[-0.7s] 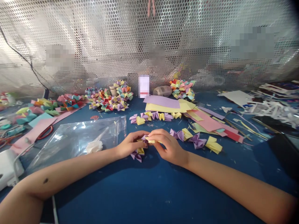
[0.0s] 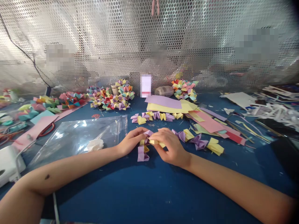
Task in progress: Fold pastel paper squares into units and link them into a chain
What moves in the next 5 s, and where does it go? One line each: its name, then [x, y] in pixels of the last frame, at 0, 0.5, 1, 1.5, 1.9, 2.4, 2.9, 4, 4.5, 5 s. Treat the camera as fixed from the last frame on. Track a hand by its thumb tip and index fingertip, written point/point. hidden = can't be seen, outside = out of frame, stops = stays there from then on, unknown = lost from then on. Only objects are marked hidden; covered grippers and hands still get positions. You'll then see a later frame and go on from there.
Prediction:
purple and yellow origami chain: [144, 147] [145, 148] [148, 147] [145, 146] [147, 150] [149, 150] [149, 149] [154, 157] [148, 145] [144, 134]
yellow folded paper unit: [156, 142] [158, 143] [156, 138] [154, 136] [154, 136] [155, 137] [156, 137] [161, 143] [154, 132] [148, 124]
left hand: [150, 134]/[151, 135] [149, 133]/[151, 135] [150, 138]/[150, 133] [148, 140]/[150, 130] [150, 145]/[151, 135] [151, 141]/[151, 135] [149, 135]/[152, 134] [153, 145]/[151, 144] [147, 130]/[151, 128] [142, 124]/[144, 123]
right hand: [156, 143]/[150, 141] [157, 143]/[151, 138] [156, 142]/[149, 140] [155, 140]/[148, 134] [157, 140]/[151, 137] [156, 141]/[152, 140] [154, 141]/[152, 142] [153, 143]/[153, 137] [154, 139]/[156, 123] [152, 137]/[156, 132]

